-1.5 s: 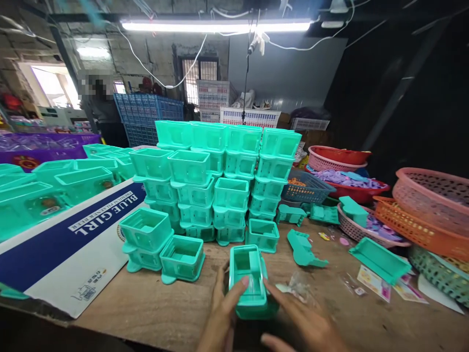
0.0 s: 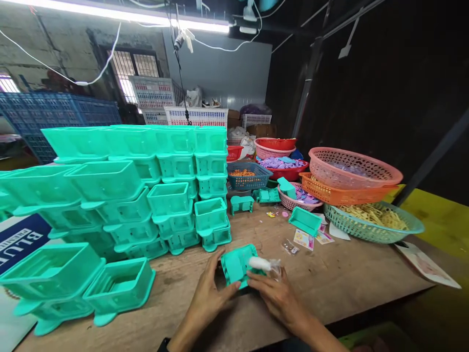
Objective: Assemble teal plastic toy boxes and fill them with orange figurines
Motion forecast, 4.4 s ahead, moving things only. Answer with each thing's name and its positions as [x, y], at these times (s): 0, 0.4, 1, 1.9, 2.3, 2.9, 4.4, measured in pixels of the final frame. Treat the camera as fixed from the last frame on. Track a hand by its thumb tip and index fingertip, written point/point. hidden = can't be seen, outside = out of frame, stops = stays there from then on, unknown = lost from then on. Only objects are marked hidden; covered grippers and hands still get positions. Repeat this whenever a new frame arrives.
teal box half with inner compartment: [239, 266] [230, 283] [224, 290] [214, 302] [203, 322] [209, 319] [210, 321]
teal box half shell: [305, 221] [298, 218] [284, 243] [250, 306] [244, 313] [230, 309] [229, 314]
left hand: [235, 278]/[224, 252] [228, 301]/[224, 278] unknown
right hand: [261, 287]/[242, 285] [301, 221]/[296, 210] unknown

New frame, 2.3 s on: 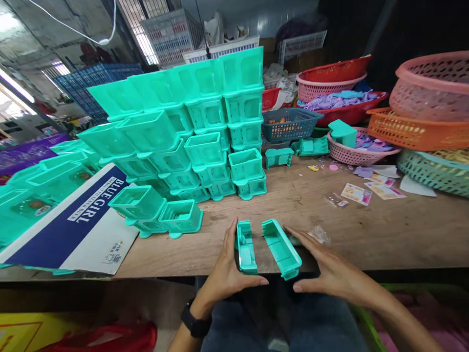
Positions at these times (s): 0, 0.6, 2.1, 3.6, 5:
teal box half with inner compartment: [245, 246] [251, 245] [253, 245] [253, 245] [254, 257]
teal box half shell: [281, 247] [268, 242] [268, 244] [269, 248] [274, 257]
left hand: [268, 281]/[236, 217] [269, 273]/[240, 221] [275, 277]/[243, 224] [277, 282]/[238, 224] [288, 298]/[242, 225]
right hand: [292, 283]/[283, 226] [271, 276]/[261, 217] [276, 278]/[258, 216] [272, 273]/[263, 215] [275, 278]/[269, 226]

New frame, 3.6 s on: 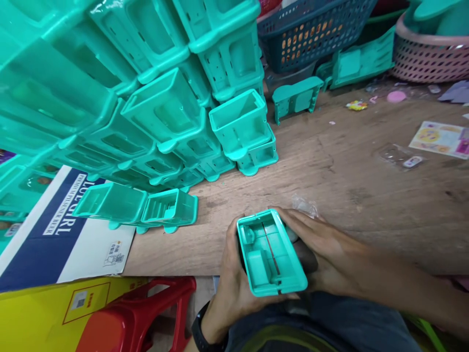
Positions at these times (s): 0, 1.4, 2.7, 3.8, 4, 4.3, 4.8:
teal box half with inner compartment: [259, 255] [265, 264] [266, 244] [262, 247] [264, 245] [272, 246] [281, 239]
teal box half shell: [285, 249] [292, 259] [277, 269] [271, 273] [273, 273] [280, 270] [296, 265]
left hand: [298, 300]/[238, 216] [316, 320]/[244, 217] [271, 292]/[249, 242] [290, 284]/[252, 225] [297, 284]/[260, 225] [298, 277]/[266, 229] [289, 281]/[242, 244]
right hand: [290, 273]/[272, 206] [294, 280]/[282, 220] [272, 279]/[262, 228] [264, 261]/[250, 220] [269, 255]/[260, 221] [276, 238]/[261, 220] [336, 215]/[289, 197]

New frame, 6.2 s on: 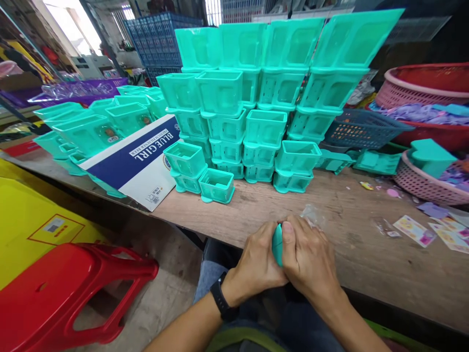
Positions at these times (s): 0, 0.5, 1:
teal box half with inner compartment: [278, 238] [303, 243] [309, 242]
teal box half shell: [278, 254] [313, 266] [315, 263]
left hand: [290, 258]/[287, 245] [314, 282]/[283, 232] [325, 291]/[309, 229]
right hand: [283, 227]/[280, 239] [361, 235]/[304, 224] [347, 239]/[308, 220]

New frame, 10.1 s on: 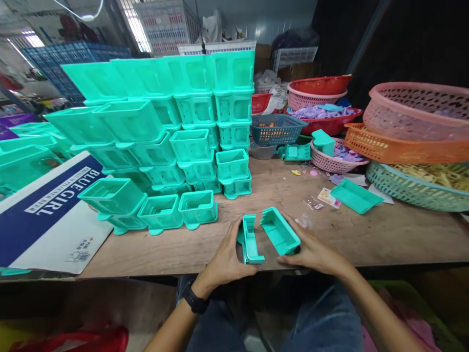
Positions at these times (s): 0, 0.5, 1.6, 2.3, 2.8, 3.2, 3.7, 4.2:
teal box half with inner compartment: [250, 240] [250, 240] [245, 244] [245, 243] [243, 245] [242, 246] [239, 246] [238, 243]
teal box half shell: [279, 231] [268, 239] [263, 243] [262, 244] [262, 245] [260, 246] [257, 250] [254, 249]
left hand: [258, 269]/[244, 216] [261, 269]/[245, 217] [259, 273]/[237, 221] [264, 276]/[239, 220] [261, 274]/[240, 221] [260, 278]/[239, 223] [266, 291]/[238, 221] [264, 268]/[235, 234]
right hand: [278, 258]/[275, 211] [271, 267]/[264, 213] [265, 275]/[262, 214] [263, 273]/[267, 214] [260, 275]/[266, 216] [256, 273]/[262, 216] [259, 273]/[263, 219] [259, 266]/[266, 222]

